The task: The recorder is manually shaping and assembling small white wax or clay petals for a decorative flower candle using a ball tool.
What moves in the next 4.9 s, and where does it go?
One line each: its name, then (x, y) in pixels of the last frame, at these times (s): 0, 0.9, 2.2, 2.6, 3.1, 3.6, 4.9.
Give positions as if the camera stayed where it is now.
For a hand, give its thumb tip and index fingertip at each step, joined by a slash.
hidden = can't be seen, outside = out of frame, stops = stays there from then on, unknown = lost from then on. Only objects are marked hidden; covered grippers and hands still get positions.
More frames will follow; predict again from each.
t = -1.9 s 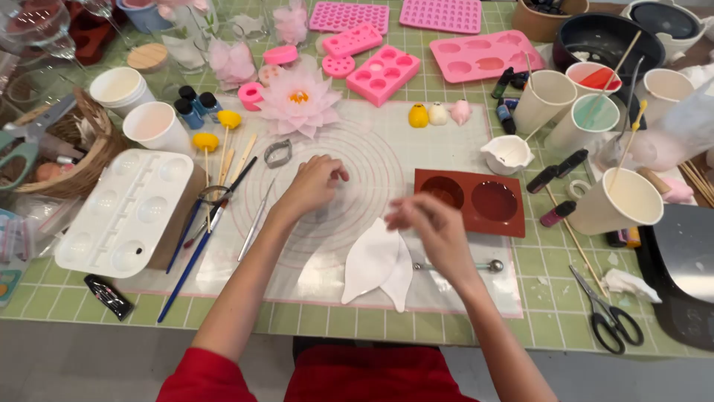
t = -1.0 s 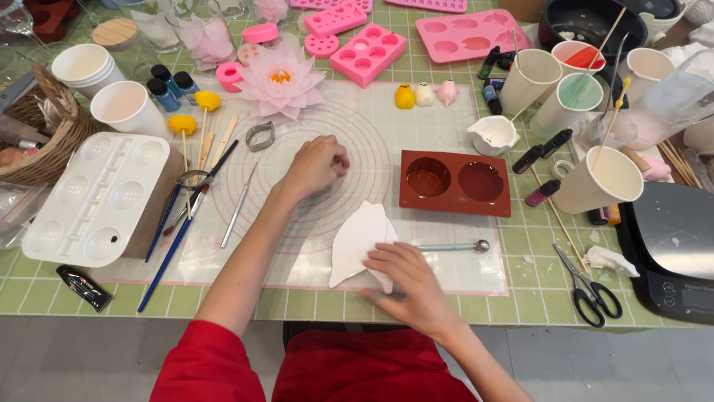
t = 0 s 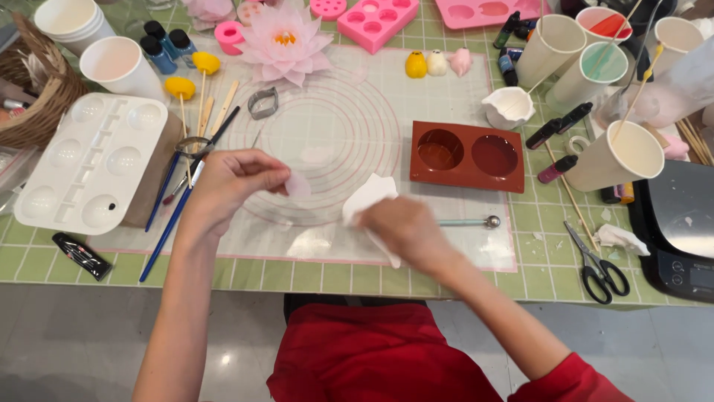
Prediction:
white leaf-shaped silicone veiner half: (369, 199) (388, 150) (385, 209) (385, 210) (386, 209) (384, 210) (380, 197)
small translucent pink petal: (297, 184) (383, 231) hidden hidden hidden hidden hidden
left hand: (284, 176)/(286, 173) (381, 221)/(381, 210) (357, 199)/(362, 191) (356, 199)/(363, 193) (361, 227)/(372, 214) (389, 264)/(386, 256) (396, 254)/(387, 227)
right hand: (368, 228)/(362, 222) (412, 137)/(411, 127) (414, 252)/(400, 236) (414, 254)/(397, 240) (415, 254)/(400, 241) (419, 257)/(405, 243) (411, 236)/(398, 222)

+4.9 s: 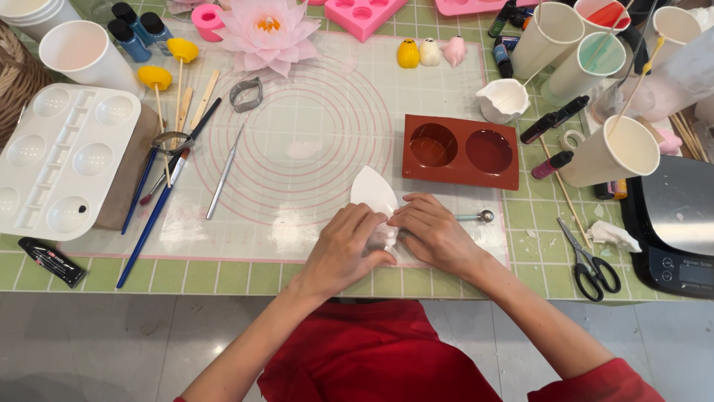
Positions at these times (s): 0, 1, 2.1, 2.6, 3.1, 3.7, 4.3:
left hand: (390, 256)/(382, 229) (363, 233)/(369, 230) (360, 219)/(365, 214) (355, 218)/(363, 212) (355, 211)/(366, 199) (365, 217)/(367, 209) (365, 225)/(363, 222)
right hand: (406, 237)/(393, 222) (402, 237)/(389, 220) (400, 221)/(384, 205) (400, 220)/(382, 201) (397, 218)/(380, 195) (394, 221)/(380, 200) (399, 230)/(387, 218)

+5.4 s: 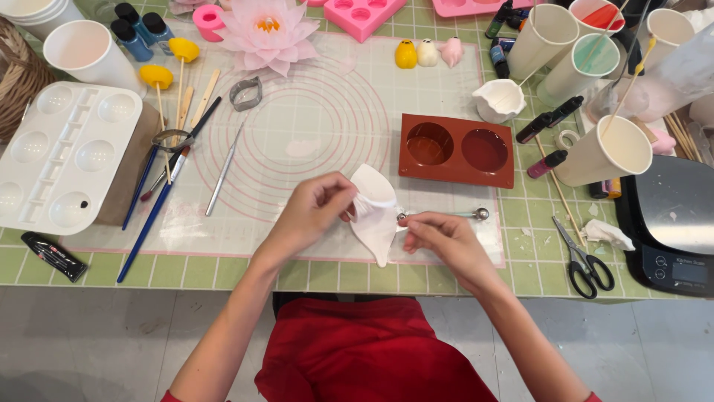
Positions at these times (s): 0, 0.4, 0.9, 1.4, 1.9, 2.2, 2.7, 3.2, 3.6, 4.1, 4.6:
white leaf-shaped silicone veiner half: (374, 189) (377, 188) (383, 188) (384, 187) (385, 186) (383, 185) (381, 185) (363, 171) (363, 205) (384, 202) (384, 217)
small translucent pink petal: (369, 212) hidden hidden hidden hidden hidden hidden (363, 182) (352, 190) (368, 189) (371, 201)
left hand: (355, 194)/(357, 203) (357, 186)/(362, 195) (377, 198)/(377, 202) (381, 199)/(383, 202) (386, 203)/(386, 201) (392, 214)/(392, 209) (388, 210)/(385, 203) (352, 175)/(352, 176) (321, 156)/(328, 150) (371, 206)/(363, 167) (373, 210)/(374, 195)
right hand: (415, 225)/(402, 226) (388, 214)/(374, 226) (391, 214)/(377, 216) (394, 218)/(381, 216) (402, 216)/(385, 216) (405, 215)/(386, 218) (405, 212)/(384, 213) (409, 204)/(404, 188) (388, 237)/(373, 208) (395, 225)/(384, 199) (395, 234)/(384, 213)

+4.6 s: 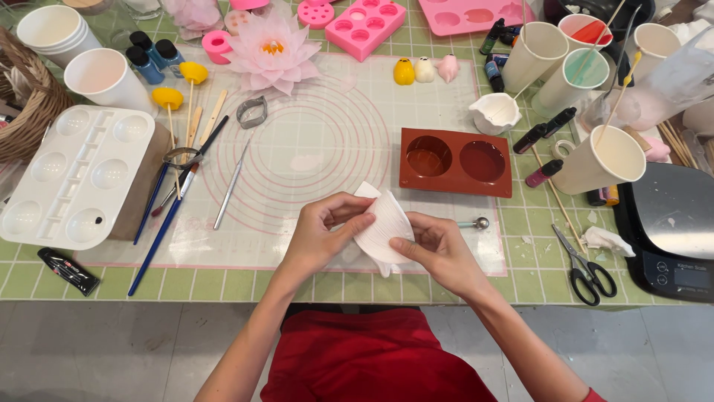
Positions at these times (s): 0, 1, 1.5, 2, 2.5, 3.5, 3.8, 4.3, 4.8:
white leaf-shaped silicone veiner half: (384, 228) (374, 226) (343, 240) (345, 234) stops
small translucent pink petal: (369, 212) (354, 206) (315, 197) (448, 228) (542, 248) (535, 254) (532, 256) (484, 237) (490, 236)
teal-handled metal ball tool: (462, 224) (462, 224) (462, 224) (462, 224) (475, 219) (510, 220) (509, 225) (479, 233) (471, 237)
left hand: (372, 220)/(373, 206) (349, 210)/(345, 208) (287, 187)/(296, 187) (453, 207)/(451, 215) (444, 229)/(439, 221) (467, 232)/(459, 227) (470, 236)/(461, 228) (440, 248)/(431, 242) (432, 249)/(427, 249)
right hand: (394, 243)/(383, 224) (385, 244)/(377, 224) (356, 255)/(355, 213) (490, 210)/(449, 170) (566, 224)/(535, 200) (530, 246)/(496, 221) (562, 222)/(496, 208) (532, 205)/(451, 182) (530, 200)/(459, 174)

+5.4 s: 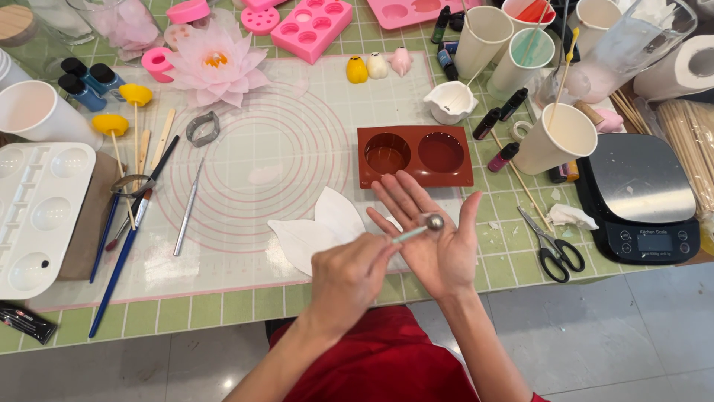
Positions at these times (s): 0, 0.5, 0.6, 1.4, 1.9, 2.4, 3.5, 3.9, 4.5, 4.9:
teal-handled metal ball tool: (402, 237) (393, 240) (393, 243) (384, 240) (384, 240) (388, 243) (397, 238) (398, 238) (406, 250) (397, 249)
left hand: (392, 247)/(388, 245) (389, 252)/(379, 249) (389, 252)/(378, 250) (379, 249)/(367, 245) (377, 249)/(369, 249) (383, 250)/(373, 251) (396, 247)/(382, 247) (393, 246)/(384, 247) (400, 257)/(394, 252) (390, 256)/(382, 256)
right hand: (485, 191)/(399, 171) (481, 183)/(405, 168) (468, 186)/(405, 168) (458, 189)/(409, 167) (462, 190)/(417, 171) (457, 186)/(415, 174) (475, 190)/(413, 177) (487, 195)/(418, 173) (500, 195)/(419, 171) (506, 198)/(429, 165)

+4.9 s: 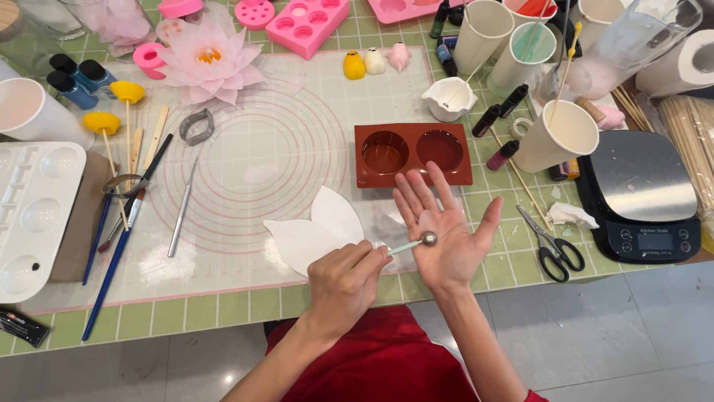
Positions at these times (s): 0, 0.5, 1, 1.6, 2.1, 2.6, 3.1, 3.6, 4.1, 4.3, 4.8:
small translucent pink petal: (433, 227) (435, 230) (438, 234) (464, 222) (408, 209) (312, 150) (295, 150) stops
teal-handled metal ball tool: (396, 249) (393, 240) (392, 239) (417, 213) (410, 211) (402, 209) stops
left hand: (389, 256)/(380, 256) (383, 250)/(377, 252) (383, 248)/(379, 249) (405, 216)/(408, 204) (398, 205)/(391, 200) (301, 141)/(299, 135) (285, 145)/(292, 136) (282, 141)/(295, 134) (292, 152)/(297, 147) stops
right hand: (507, 198)/(428, 163) (507, 196)/(431, 163) (505, 201)/(436, 166) (530, 191)/(472, 156) (454, 168)/(398, 142) (325, 150)/(312, 149) (304, 147)/(290, 151) (307, 150)/(295, 152) stops

